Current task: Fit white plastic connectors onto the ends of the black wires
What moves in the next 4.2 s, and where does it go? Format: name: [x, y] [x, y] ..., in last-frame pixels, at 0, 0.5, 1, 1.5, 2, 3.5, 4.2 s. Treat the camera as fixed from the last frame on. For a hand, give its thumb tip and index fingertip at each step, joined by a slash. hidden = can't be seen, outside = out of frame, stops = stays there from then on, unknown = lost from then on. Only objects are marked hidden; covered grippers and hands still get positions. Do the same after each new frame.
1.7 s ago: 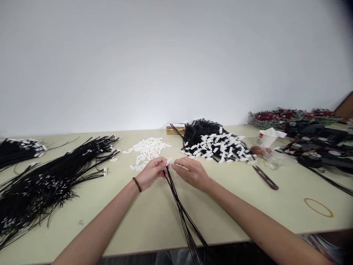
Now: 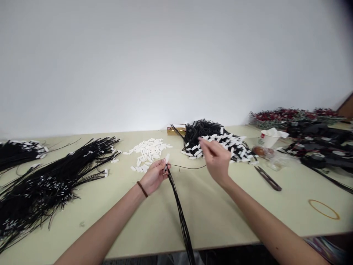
right hand: [202, 146]/[198, 142] [182, 164]/[182, 168] [181, 165]/[182, 169] [181, 163]/[183, 170] [180, 165]/[181, 171] [176, 174]/[169, 173] [213, 138]/[210, 135]

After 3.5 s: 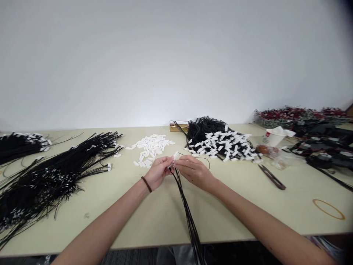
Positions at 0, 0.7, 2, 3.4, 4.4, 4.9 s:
white plastic connector: [175, 155] [171, 154] [169, 151] [172, 154] [176, 157] [175, 154]
left hand: [176, 157]/[174, 165] [172, 156]/[171, 161] [171, 154]/[171, 159] [174, 155]/[172, 161] [178, 159]/[176, 165] [176, 159]/[175, 163]
right hand: [180, 169]/[173, 168] [218, 135]/[215, 131] [190, 158]/[193, 166] [188, 158]/[188, 161] [186, 159]/[185, 161] [180, 168]/[175, 169]

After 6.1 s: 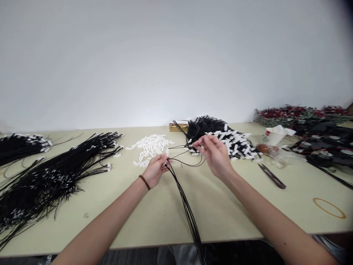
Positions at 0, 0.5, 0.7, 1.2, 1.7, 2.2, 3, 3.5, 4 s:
white plastic connector: [168, 152] [169, 152] [170, 152] [170, 153] [172, 154] [178, 159] [174, 155] stops
left hand: [169, 154]/[169, 159] [172, 155]/[170, 160] [173, 156]/[171, 161] [173, 157]/[171, 161] [174, 157]/[172, 161] [180, 161]/[178, 169] [176, 158]/[175, 165] [175, 157]/[174, 162] [174, 157]/[173, 162]
right hand: [206, 138]/[203, 140] [192, 153]/[189, 154] [188, 156]/[186, 158] [188, 157]/[187, 159] [189, 156]/[190, 159] [185, 162]/[186, 168] [179, 170]/[173, 169] [184, 159]/[178, 160] unknown

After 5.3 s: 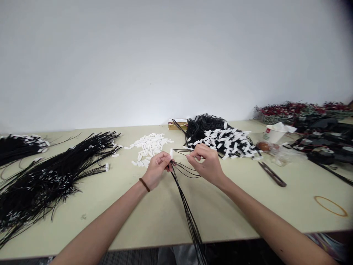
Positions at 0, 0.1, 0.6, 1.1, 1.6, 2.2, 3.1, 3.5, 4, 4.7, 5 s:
white plastic connector: [171, 152] [172, 152] [173, 155] [176, 158] [177, 159] [178, 159] [171, 154] [167, 151] stops
left hand: [173, 156]/[172, 161] [173, 156]/[172, 161] [176, 158]/[174, 164] [178, 161]/[176, 167] [179, 163]/[177, 169] [180, 163]/[177, 169] [174, 157]/[172, 163] [170, 155]/[169, 159] [172, 156]/[171, 160] stops
right hand: [190, 155]/[195, 163] [190, 154]/[195, 162] [188, 155]/[189, 159] [185, 160]/[187, 166] [184, 160]/[187, 166] [185, 161]/[188, 168] [182, 160]/[178, 156] [181, 166]/[171, 164] [183, 165]/[175, 165] [185, 155]/[181, 156] [220, 128]/[217, 131]

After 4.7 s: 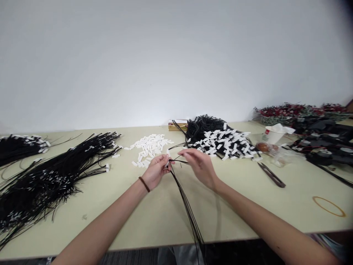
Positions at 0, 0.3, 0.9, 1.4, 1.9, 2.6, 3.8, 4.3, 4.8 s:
white plastic connector: [168, 152] [168, 153] [171, 153] [172, 154] [175, 158] [176, 159] [172, 156] stops
left hand: [172, 156]/[171, 160] [172, 156]/[171, 161] [174, 158]/[171, 162] [175, 158]/[172, 162] [178, 161]/[176, 168] [179, 161]/[176, 168] [175, 159]/[174, 164] stops
right hand: [186, 155]/[181, 156] [220, 129]/[217, 132] [190, 155]/[187, 156] [191, 154]/[189, 156] [188, 158]/[189, 161] [185, 159]/[182, 161] [219, 131]/[218, 131] [188, 154]/[188, 159] [188, 156]/[190, 162]

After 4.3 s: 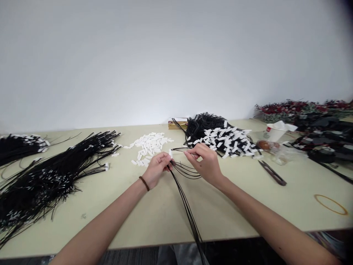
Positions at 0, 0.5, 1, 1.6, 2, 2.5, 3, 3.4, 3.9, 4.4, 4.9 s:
white plastic connector: [170, 152] [170, 152] [171, 153] [173, 156] [177, 159] [178, 162] [178, 162] [171, 153] [168, 152] [171, 152] [166, 152]
left hand: [173, 157]/[172, 161] [173, 156]/[171, 161] [174, 156]/[172, 161] [176, 159]/[174, 165] [179, 164]/[175, 169] [180, 166]/[177, 171] [180, 166]/[177, 172] [174, 156]/[172, 162] [172, 156]/[169, 161] [174, 158]/[171, 161] [170, 155]/[167, 159]
right hand: [187, 153]/[187, 157] [187, 154]/[189, 160] [187, 154]/[188, 159] [186, 155]/[188, 159] [184, 162]/[189, 169] [185, 163]/[189, 169] [185, 162]/[188, 169] [181, 163]/[175, 158] [178, 168]/[171, 169] [177, 170]/[171, 171] [201, 139]/[197, 142]

